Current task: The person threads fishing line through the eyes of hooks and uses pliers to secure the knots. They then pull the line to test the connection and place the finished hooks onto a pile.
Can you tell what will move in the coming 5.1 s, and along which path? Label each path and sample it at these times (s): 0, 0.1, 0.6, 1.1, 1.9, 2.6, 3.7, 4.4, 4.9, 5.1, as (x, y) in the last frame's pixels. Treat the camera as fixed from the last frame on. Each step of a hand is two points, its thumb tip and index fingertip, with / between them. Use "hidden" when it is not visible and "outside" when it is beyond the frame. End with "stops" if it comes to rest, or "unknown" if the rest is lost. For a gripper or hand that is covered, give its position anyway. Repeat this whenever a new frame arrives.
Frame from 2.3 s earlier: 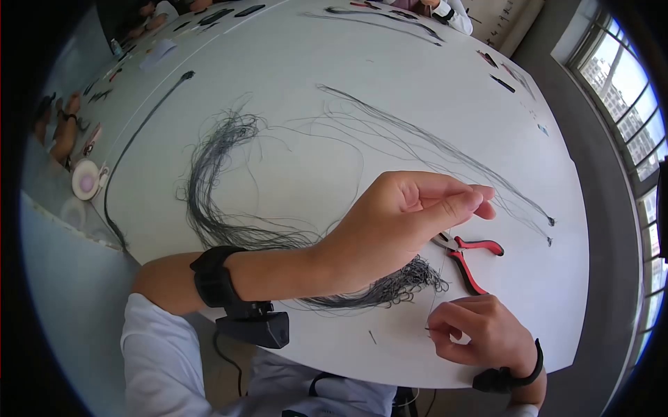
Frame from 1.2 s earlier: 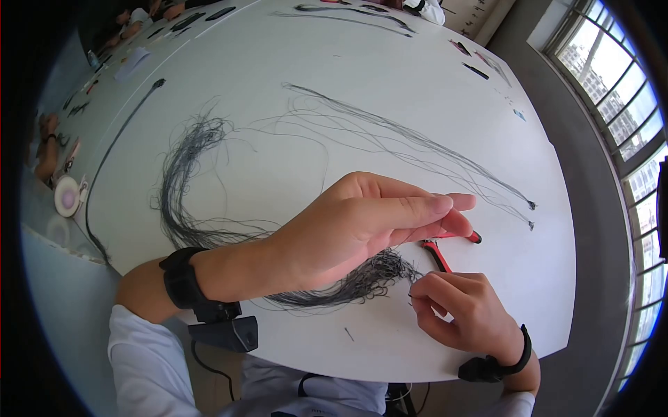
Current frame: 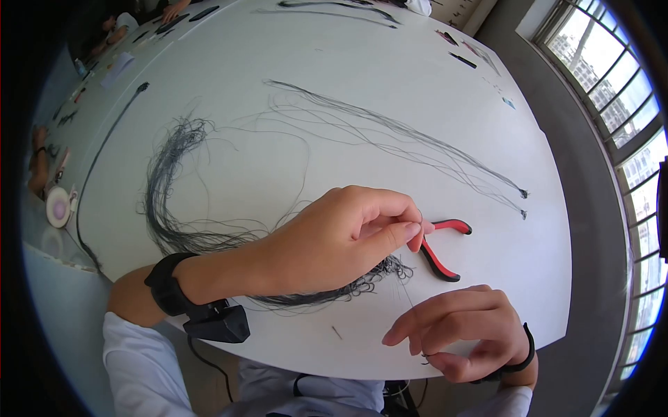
red-handled pliers: (431, 243) (431, 243) (431, 243) (431, 243) (431, 243) (431, 243) (435, 228) stops
fishing hook with line: (426, 360) (471, 333) (520, 205) (387, 293) (436, 272) (434, 257) (398, 198) (402, 202) (400, 202) (408, 204)
left hand: (411, 230)/(409, 249) (412, 249)/(414, 261) (404, 246)/(408, 268) (406, 194)/(427, 216) (417, 278)/(428, 289) (406, 266)/(417, 266) (384, 205)/(398, 213) (392, 211)/(403, 214) (390, 208)/(400, 219) (391, 208)/(399, 223)
right hand: (428, 356)/(426, 352) (466, 332)/(473, 326) (539, 205)/(531, 215) (401, 305)/(399, 295) (443, 272)/(444, 264) (446, 259)/(453, 253) (433, 247)/(442, 246) (435, 241)/(445, 252) (435, 241)/(445, 249) (433, 244)/(442, 244)

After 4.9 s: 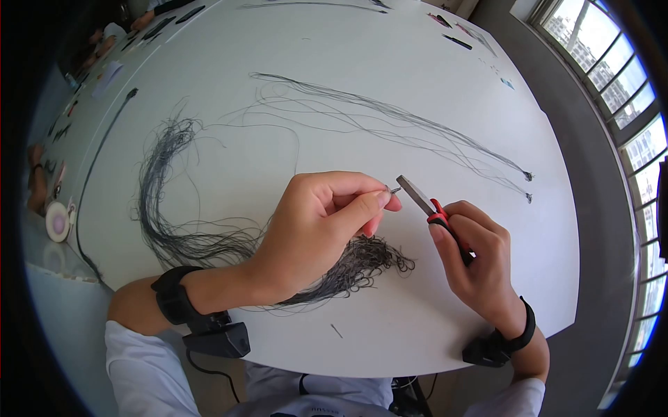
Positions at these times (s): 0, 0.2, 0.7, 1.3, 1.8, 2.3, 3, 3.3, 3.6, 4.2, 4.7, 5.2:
red-handled pliers: (437, 216) (434, 219) (428, 233) stops
fishing hook with line: (395, 190) (403, 192) (422, 242) (518, 163) (542, 176) (531, 189) (529, 196) hidden hidden hidden hidden hidden
fishing hook with line: hidden hidden hidden hidden hidden hidden hidden hidden (401, 262) (411, 259) (413, 252) (432, 229)
left hand: (384, 197)/(395, 208) (384, 198)/(394, 213) (409, 238)/(417, 250) (307, 93)/(324, 108) (260, 75)/(265, 85) (258, 92)/(268, 91) (273, 85)/(283, 84) (374, 199)/(375, 206) (384, 246)/(385, 238) (392, 257)/(394, 246) (394, 260)/(396, 252) (417, 234)/(424, 237)
right hand: (436, 230)/(446, 238) (434, 234)/(444, 233) (427, 255)/(436, 248) (529, 166)/(521, 162) (544, 166)/(537, 164) (534, 187)/(534, 186) (538, 185)/(536, 189) (452, 236)/(453, 232) (418, 265)/(421, 261) (427, 258)/(433, 256) (426, 255)/(427, 248) (445, 233)/(447, 225)

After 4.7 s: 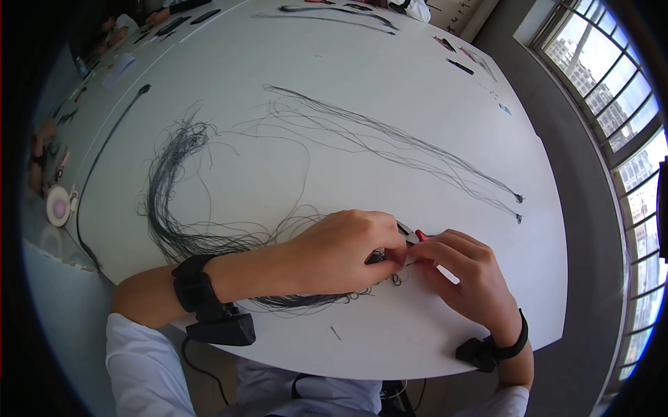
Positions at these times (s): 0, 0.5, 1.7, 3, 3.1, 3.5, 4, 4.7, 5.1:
fishing hook with line: (410, 263) (429, 242) (414, 257) (506, 252) (520, 217) (434, 241) (423, 277) (427, 266) (426, 264)
left hand: (393, 269)/(395, 262) (416, 245)/(422, 248) (385, 144)/(398, 177) (403, 248)/(409, 253) (411, 265)/(416, 277) (397, 167)/(419, 202) (413, 266)/(418, 275) stops
right hand: (422, 266)/(423, 259) (439, 247)/(442, 239) (420, 268)/(420, 267) (531, 287)/(516, 301) (563, 231)/(539, 243) (444, 244)/(446, 244) (431, 282)/(433, 274) (433, 271)/(440, 258) (437, 269)/(440, 256)

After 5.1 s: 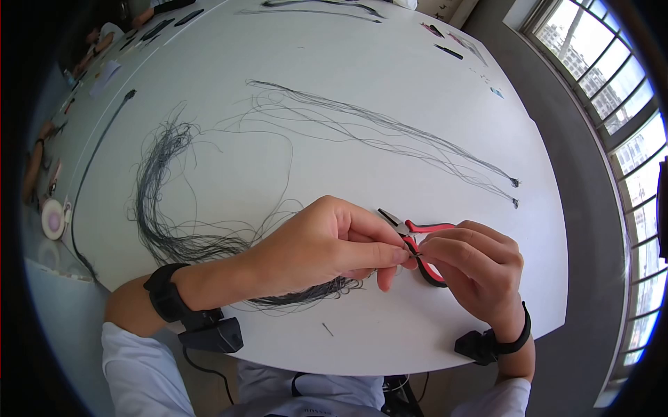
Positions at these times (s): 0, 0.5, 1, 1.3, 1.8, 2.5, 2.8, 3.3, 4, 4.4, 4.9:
red-handled pliers: (414, 235) (414, 235) (414, 235) (414, 235) (415, 233) (419, 219) (424, 217) (425, 217) (426, 218) (418, 223) (417, 223)
fishing hook with line: (416, 254) (410, 251) (405, 239) (407, 236) (379, 193) (378, 192) (383, 188) (385, 189) (388, 194) (406, 219) (415, 255)
left hand: (398, 256)/(406, 264) (394, 256)/(403, 261) (390, 246)/(400, 251) (390, 242)/(397, 247) (365, 200)/(376, 206) (363, 194)/(379, 202) (368, 197)/(382, 204) (371, 195)/(382, 206) (373, 198)/(381, 211) (386, 220)/(393, 229) (402, 250)/(404, 270)
right hand: (429, 260)/(431, 246) (420, 253)/(427, 247) (420, 247)/(426, 240) (421, 244)/(429, 239) (424, 256)/(433, 244) (417, 238)/(424, 233) (421, 233)/(428, 233) unknown

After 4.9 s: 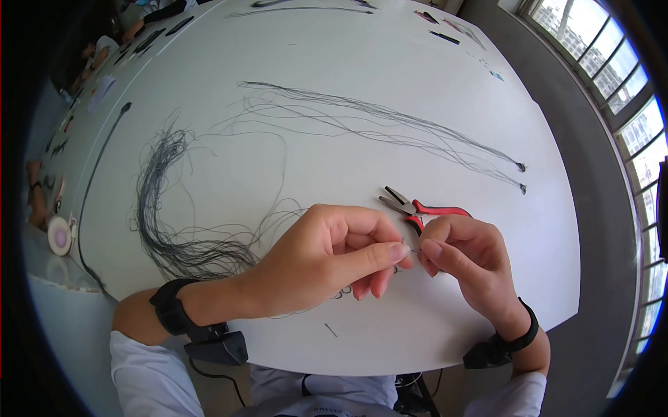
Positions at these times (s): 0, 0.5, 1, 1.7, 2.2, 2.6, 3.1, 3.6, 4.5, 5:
fishing hook with line: (415, 250) (448, 213) (517, 164) (523, 185) (522, 186) hidden hidden hidden hidden hidden
fishing hook with line: hidden hidden hidden hidden hidden hidden (391, 253) (397, 247) (420, 220) (426, 218)
left hand: (400, 246)/(405, 267) (345, 140)/(364, 151) (267, 87)/(276, 96) (231, 90)/(237, 90) (228, 84)/(225, 72) (340, 156)/(348, 160) (377, 234)/(383, 226) (381, 248)/(381, 240) (378, 246)/(375, 239) (379, 238)/(377, 233)
right hand: (429, 249)/(423, 264) (458, 210)/(454, 228) (521, 159)/(515, 167) (527, 180)/(526, 181) (528, 185)/(526, 184) (484, 182)/(485, 181) (412, 254)/(417, 248) (412, 250)/(418, 244) (420, 230)/(420, 226) (426, 226)/(425, 222)

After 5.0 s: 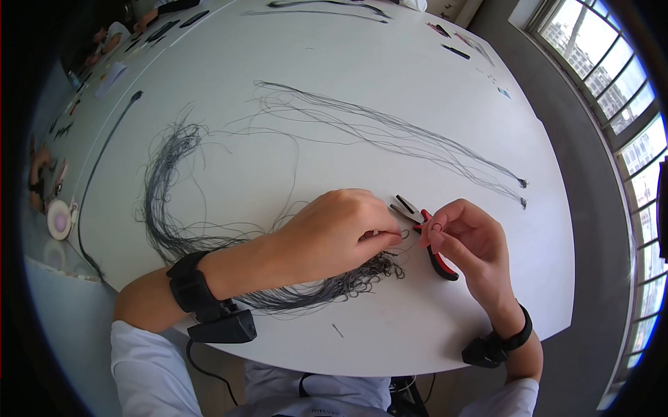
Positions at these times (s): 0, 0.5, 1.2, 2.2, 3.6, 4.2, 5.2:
fishing hook with line: (435, 227) (440, 226) (420, 238) (509, 201) (511, 201) (460, 212) (397, 283)
left hand: (389, 244)/(387, 240) (395, 238)/(385, 231) (408, 241)/(409, 241) (410, 230)/(410, 245) (412, 250)/(411, 270) (402, 192)/(422, 220) (406, 210)/(424, 218)
right hand: (434, 235)/(433, 232) (438, 235)/(436, 230) (429, 245)/(425, 237) (542, 228)/(521, 238) (541, 185)/(527, 198) (479, 198)/(476, 206) (407, 283)/(409, 275)

